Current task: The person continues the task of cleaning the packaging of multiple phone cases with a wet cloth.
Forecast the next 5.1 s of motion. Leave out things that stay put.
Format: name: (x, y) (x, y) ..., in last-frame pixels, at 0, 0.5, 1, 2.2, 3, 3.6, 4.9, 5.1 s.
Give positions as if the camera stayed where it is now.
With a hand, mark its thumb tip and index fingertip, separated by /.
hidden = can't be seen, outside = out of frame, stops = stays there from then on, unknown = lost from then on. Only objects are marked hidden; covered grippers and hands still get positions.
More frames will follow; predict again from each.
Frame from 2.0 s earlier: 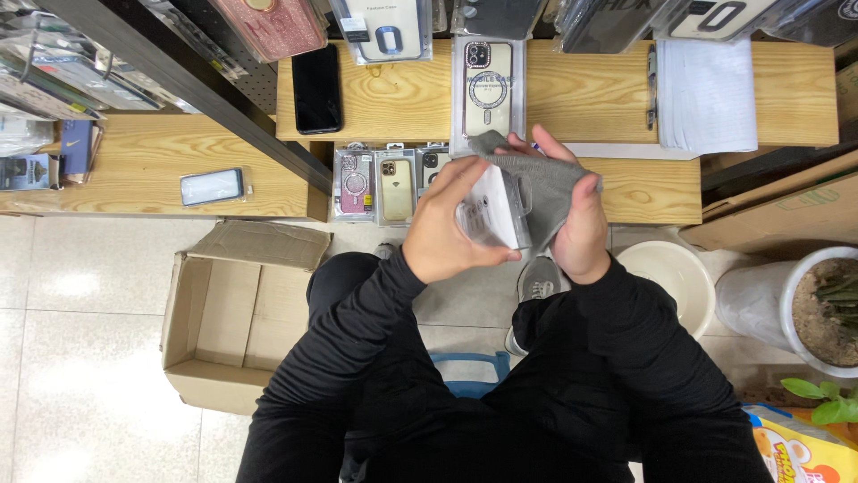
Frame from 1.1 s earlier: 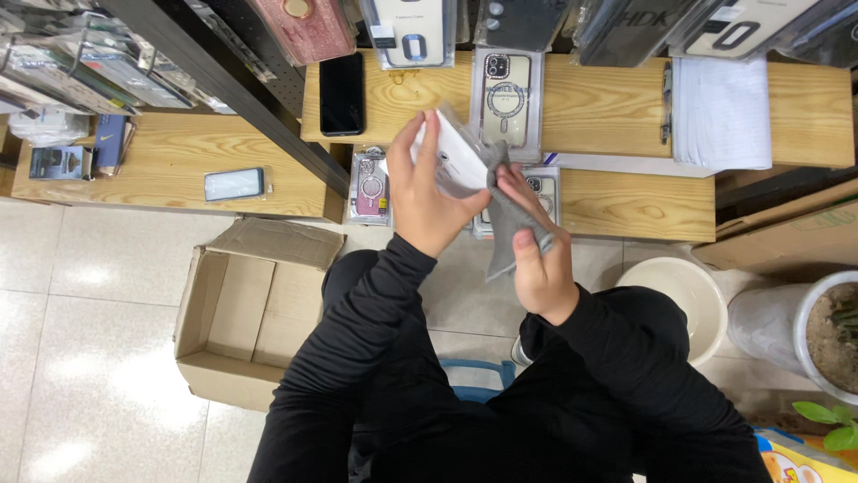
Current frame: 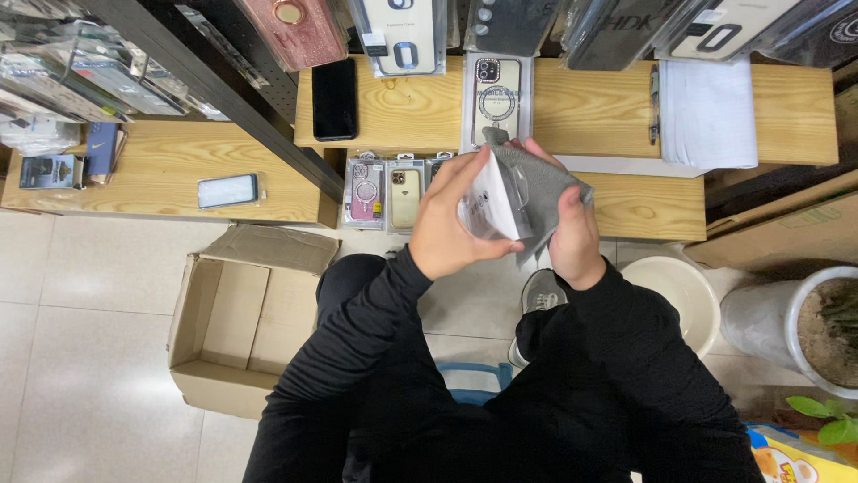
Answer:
packaged clear rhinestone phone case: (493, 199) (478, 175) (452, 159) (450, 206) (493, 237) (462, 222) (491, 238) (473, 223)
gray cleaning cloth: (540, 190) (523, 200) (508, 190) (452, 249) (503, 182) (462, 241) (507, 190) (473, 223)
left hand: (522, 254)/(487, 152) (514, 227)/(457, 130) (490, 190)/(427, 127) (386, 162)/(461, 143) (466, 177)/(511, 177) (414, 155)/(475, 154) (462, 179)/(507, 178) (422, 160)/(488, 162)
right hand: (578, 193)/(527, 146) (549, 215)/(509, 155) (508, 223)/(493, 170) (435, 321)/(404, 275) (474, 263)/(475, 177) (437, 309)/(420, 251) (473, 264)/(461, 206) (445, 292)/(424, 243)

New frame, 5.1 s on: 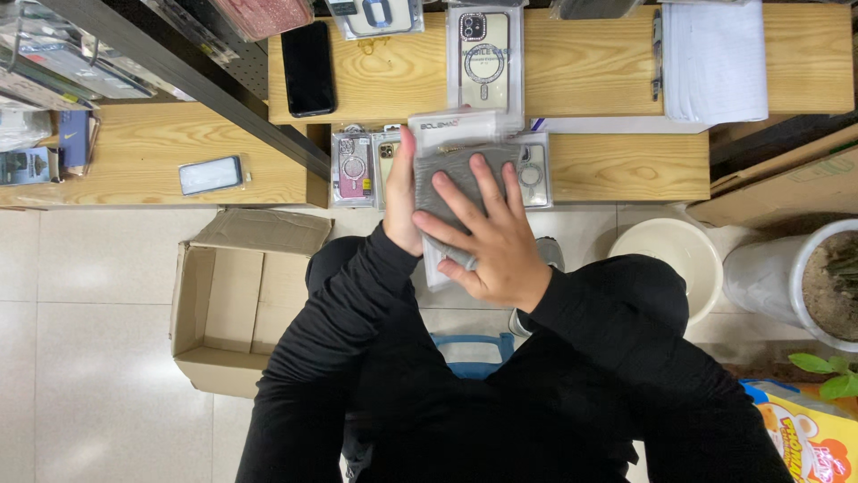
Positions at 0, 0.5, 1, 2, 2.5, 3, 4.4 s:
packaged clear rhinestone phone case: (463, 199) (403, 156) (404, 150) (357, 135) (383, 148) (392, 166) (471, 201)
gray cleaning cloth: (463, 199) (440, 242) (478, 213) (471, 230) (490, 229) (513, 183) (542, 192)
left hand: (403, 132)/(476, 130) (324, 118)/(394, 92) (322, 128)/(359, 113) (261, 174)/(270, 118) (307, 207)/(277, 131) (309, 225)/(287, 134) (407, 136)/(438, 144)
right hand: (437, 273)/(411, 223) (436, 314)/(402, 274) (481, 301)/(457, 223) (521, 239)/(503, 215) (537, 214)/(494, 174) (560, 163)/(522, 150) (567, 210)/(525, 156)

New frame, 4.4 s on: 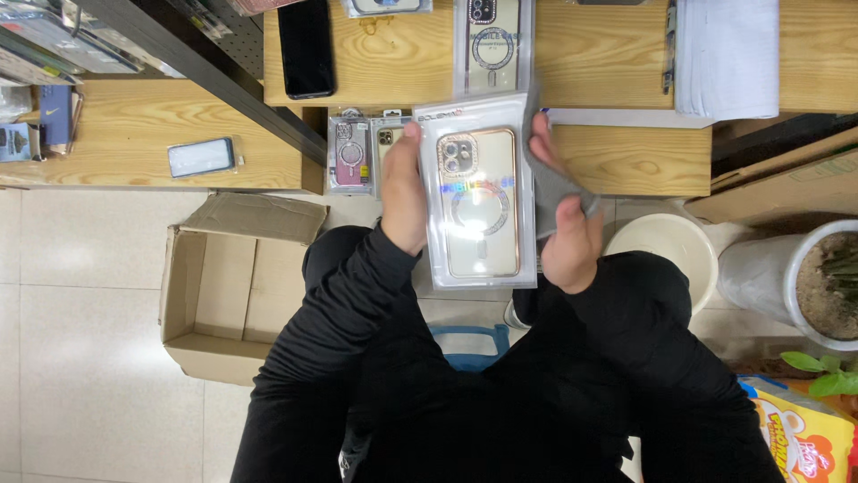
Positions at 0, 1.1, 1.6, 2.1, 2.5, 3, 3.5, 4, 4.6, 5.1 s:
packaged clear rhinestone phone case: (476, 195) (485, 185) (389, 122) (478, 187) (433, 159) (456, 186) (486, 217) (452, 162) (436, 146) (493, 178)
gray cleaning cloth: (552, 188) (555, 159) (500, 235) (532, 173) (480, 249) (490, 243) (570, 173) (518, 194) (450, 234) (509, 179)
left hand: (411, 124)/(443, 133) (419, 144)/(455, 122) (313, 82)/(350, 81) (425, 125)/(457, 137) (379, 106)/(412, 110) (411, 118)/(443, 130) (451, 134)/(478, 148) (391, 130)/(455, 103) (433, 124)/(414, 97) (517, 242)/(482, 115)
right hand: (578, 207)/(535, 149) (586, 182)/(563, 109) (533, 214)/(510, 193) (560, 261)/(513, 168) (510, 349)/(461, 277) (527, 334)/(480, 273) (603, 201)/(565, 136) (539, 176)/(533, 181) (460, 305)/(433, 253) (521, 245)/(496, 196)

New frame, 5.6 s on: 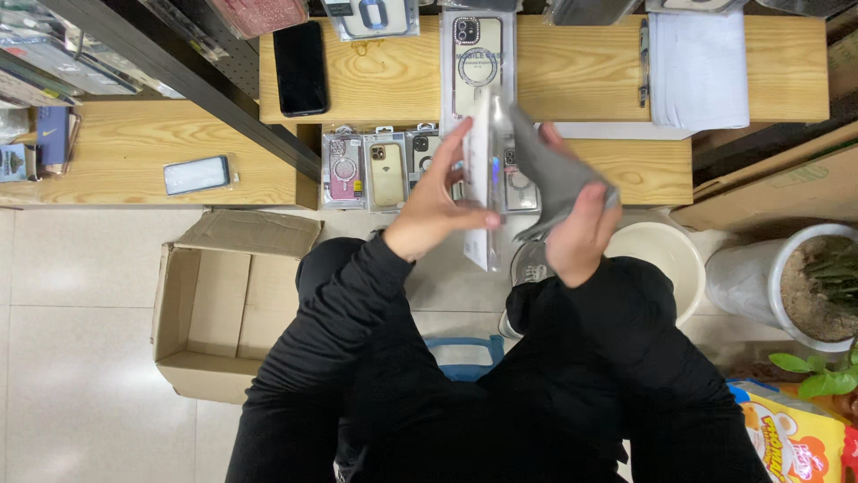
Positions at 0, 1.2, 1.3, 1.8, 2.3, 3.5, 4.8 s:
packaged clear rhinestone phone case: (485, 181) (495, 174) (489, 174) (442, 177) (390, 149) (428, 173) (385, 148)
gray cleaning cloth: (554, 177) (578, 157) (580, 153) (467, 190) (436, 234) (509, 208) (444, 257)
left hand: (507, 228)/(468, 119) (522, 246)/(492, 138) (519, 240)/(487, 135) (445, 159)/(405, 109) (357, 118)/(346, 103) (355, 154)/(410, 84) (319, 140)/(345, 80)
right hand: (593, 192)/(549, 152) (631, 151)/(605, 116) (633, 160)/(600, 115) (467, 261)/(447, 205) (439, 295)/(418, 255) (528, 169)/(505, 174) (469, 281)/(429, 241)

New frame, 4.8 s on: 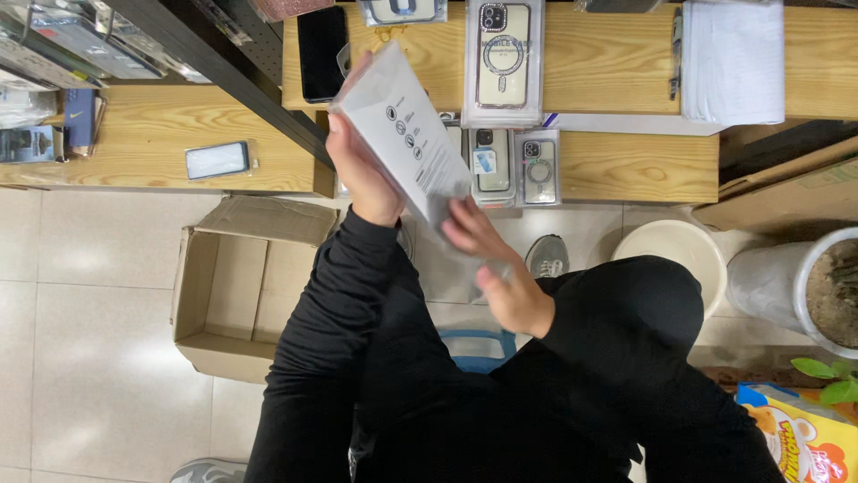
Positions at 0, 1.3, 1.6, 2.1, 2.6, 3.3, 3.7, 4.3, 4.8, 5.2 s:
packaged clear rhinestone phone case: (406, 137) (486, 199) (473, 189) (399, 132) (491, 208) (447, 167) (411, 154) (519, 169) (419, 95) (434, 125)
gray cleaning cloth: (463, 248) (544, 126) (490, 161) (476, 212) (503, 167) (452, 239) (463, 230) (554, 160) (521, 183) (482, 196)
left hand: (342, 127)/(369, 67) (448, 138)/(501, 131) (421, 125)/(483, 105) (316, 101)/(378, 62) (470, 149)/(510, 131) (378, 108)/(451, 91) (334, 101)/(418, 87) (486, 214)/(507, 130) (318, 92)/(362, 33) (350, 99)/(384, 81)
right hand: (488, 273)/(448, 232) (560, 204)/(526, 130) (475, 237)/(462, 168) (490, 244)/(463, 204) (482, 237)/(480, 158) (446, 312)/(409, 266) (455, 293)/(432, 249) (600, 158)/(551, 118) (565, 158)/(536, 143) (484, 279)/(462, 196)

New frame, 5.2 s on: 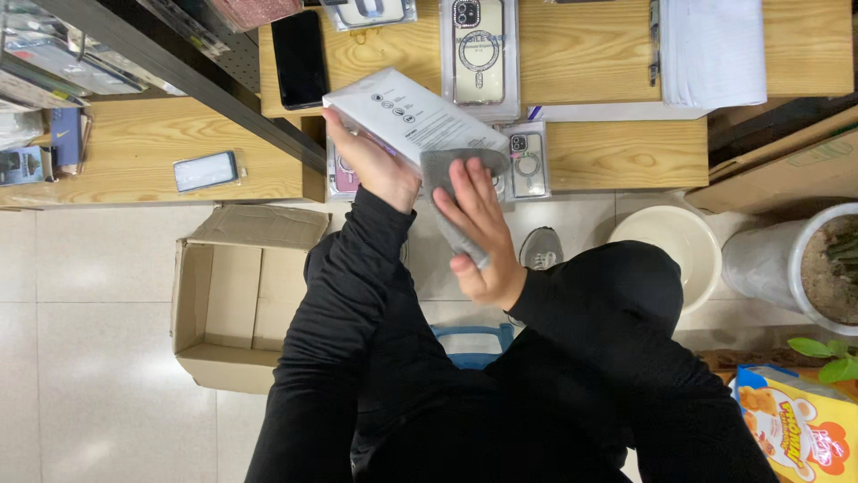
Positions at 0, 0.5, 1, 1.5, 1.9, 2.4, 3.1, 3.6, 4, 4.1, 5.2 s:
packaged clear rhinestone phone case: (413, 125) (402, 136) (394, 182) (307, 106) (375, 125) (434, 113) (490, 122) (464, 111) (483, 62) (491, 57) (485, 42)
gray cleaning cloth: (459, 195) (503, 162) (533, 182) (535, 179) (523, 193) (493, 205) (517, 197) (517, 209) (514, 158) (512, 149) (499, 142)
left hand: (325, 104)/(361, 84) (322, 105)/(372, 80) (298, 139)/(419, 72) (209, 111)/(252, 42) (325, 132)/(346, 33) (410, 90)/(351, 47) (437, 148)/(420, 109) (418, 103)/(408, 65) (444, 40)/(443, 26) (447, 41)/(444, 21) (479, 137)/(476, 133)
right hand: (466, 277)/(439, 196) (483, 221)/(489, 158) (587, 146)/(541, 129) (560, 140)/(548, 147) (530, 176)/(506, 170) (507, 204)/(473, 184) (538, 191)/(503, 171) (530, 191)/(492, 176) (528, 142)/(509, 112) (527, 135)/(507, 104) (546, 125)/(540, 115)

